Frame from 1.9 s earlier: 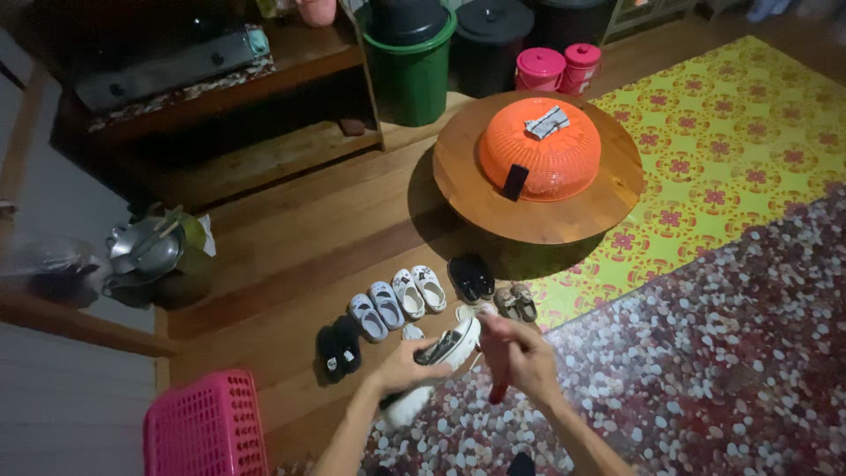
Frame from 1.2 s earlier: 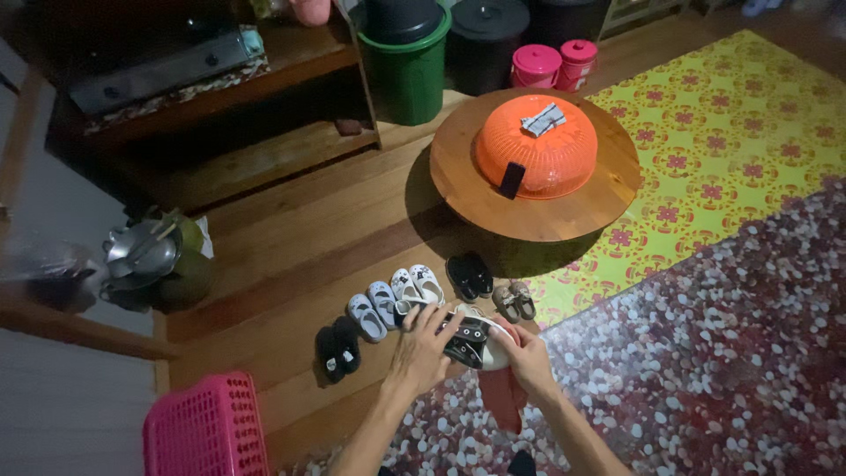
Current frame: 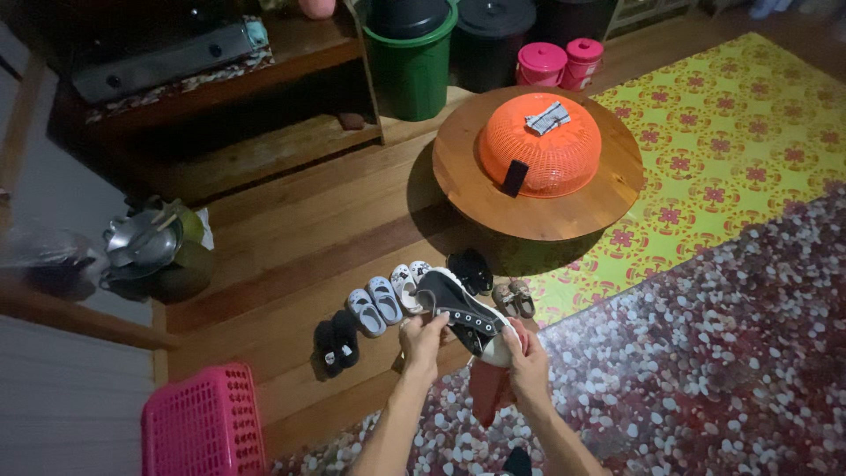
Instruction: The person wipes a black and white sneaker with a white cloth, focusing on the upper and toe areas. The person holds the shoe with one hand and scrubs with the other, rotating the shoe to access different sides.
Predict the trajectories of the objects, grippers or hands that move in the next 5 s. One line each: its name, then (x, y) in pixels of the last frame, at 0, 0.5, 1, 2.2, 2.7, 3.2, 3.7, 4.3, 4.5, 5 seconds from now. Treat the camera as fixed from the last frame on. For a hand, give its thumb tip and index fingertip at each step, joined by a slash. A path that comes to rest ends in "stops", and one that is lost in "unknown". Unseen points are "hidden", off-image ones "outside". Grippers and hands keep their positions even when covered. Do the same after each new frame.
black and white sneaker: (465, 316) (460, 318) (455, 315) (477, 353) (476, 356) (459, 345) (459, 346) (460, 361) (461, 361) (453, 355)
pinkish-red and white cloth: (492, 386) (487, 391) (497, 400) (509, 377) (536, 378) (523, 361) (527, 308) (499, 330) (501, 330) (490, 329)
left hand: (447, 312)/(444, 317) (442, 304)/(426, 306) (436, 297)/(432, 293) (478, 325)/(477, 342) (476, 334)/(467, 355) (453, 320)/(441, 341) (457, 317)/(452, 333) (460, 330)/(449, 350) (464, 330)/(453, 351) (456, 326)/(452, 338)
right hand: (510, 330)/(506, 322) (502, 338)/(502, 327) (498, 359)/(495, 340) (511, 315)/(509, 313) (511, 313)/(510, 326) (530, 340)/(527, 336) (507, 333)/(497, 311) (496, 359)/(495, 329) (493, 358)/(500, 331) (493, 366)/(487, 332)

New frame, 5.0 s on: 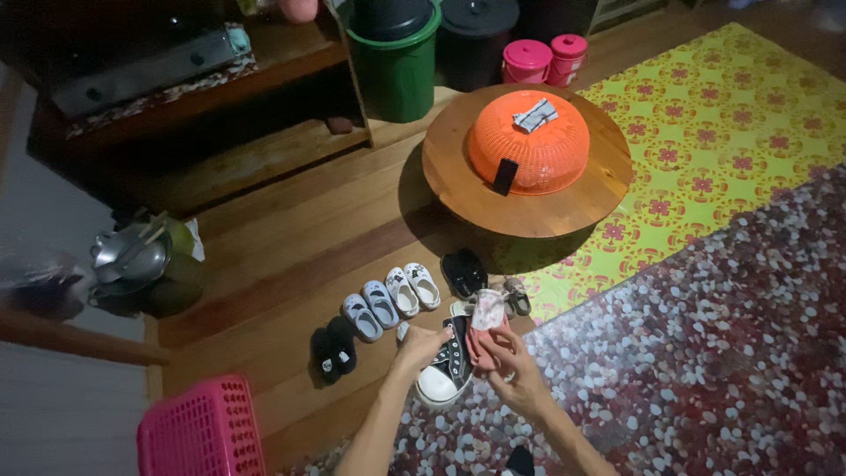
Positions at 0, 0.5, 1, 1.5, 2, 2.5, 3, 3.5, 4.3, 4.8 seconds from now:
pinkish-red and white cloth: (485, 332) (495, 347) (527, 342) (493, 353) (496, 363) (486, 355) (488, 359) (485, 371) (502, 363) (495, 356)
right hand: (490, 369)/(482, 335) (517, 341)/(506, 334) (532, 332)/(540, 325) (489, 365)/(482, 337) (501, 353)/(493, 326) (479, 375)/(484, 335) (483, 373)/(484, 346) (487, 365)/(480, 335) (472, 373)/(457, 354) (478, 360)/(455, 339)

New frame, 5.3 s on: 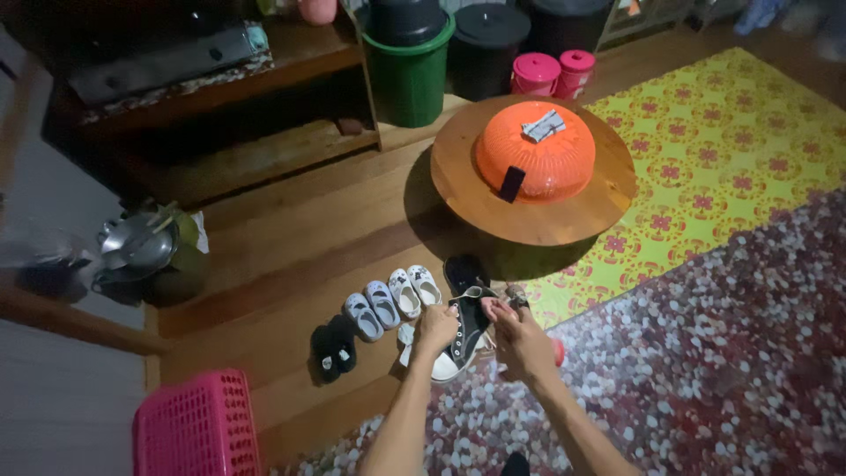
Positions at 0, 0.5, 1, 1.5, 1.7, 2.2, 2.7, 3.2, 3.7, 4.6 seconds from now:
black and white sneaker: (457, 340) (465, 323) (461, 318) (464, 316) (462, 313) (465, 314) (464, 319) (463, 327) (463, 343) (467, 347)
pinkish-red and white cloth: (509, 328) (497, 328) (503, 306) (505, 295) (503, 309) (509, 283) (498, 306) (500, 298) (506, 296) (517, 296)
left hand: (454, 308)/(451, 320) (459, 291)/(456, 304) (453, 287)/(448, 300) (453, 284)/(449, 299) (452, 284)/(447, 301) (454, 283)/(449, 299) (455, 284)/(451, 299) (453, 293)/(451, 308) (456, 313)/(451, 329) (460, 317)/(451, 335)
right hand: (494, 350)/(485, 312) (492, 336)/(481, 313) (494, 318)/(478, 294) (490, 306)/(481, 287) (483, 314)/(469, 298) (499, 295)/(487, 276) (492, 316)/(479, 300) (496, 311)/(480, 291) (506, 307)/(487, 290) (511, 323)/(498, 293)

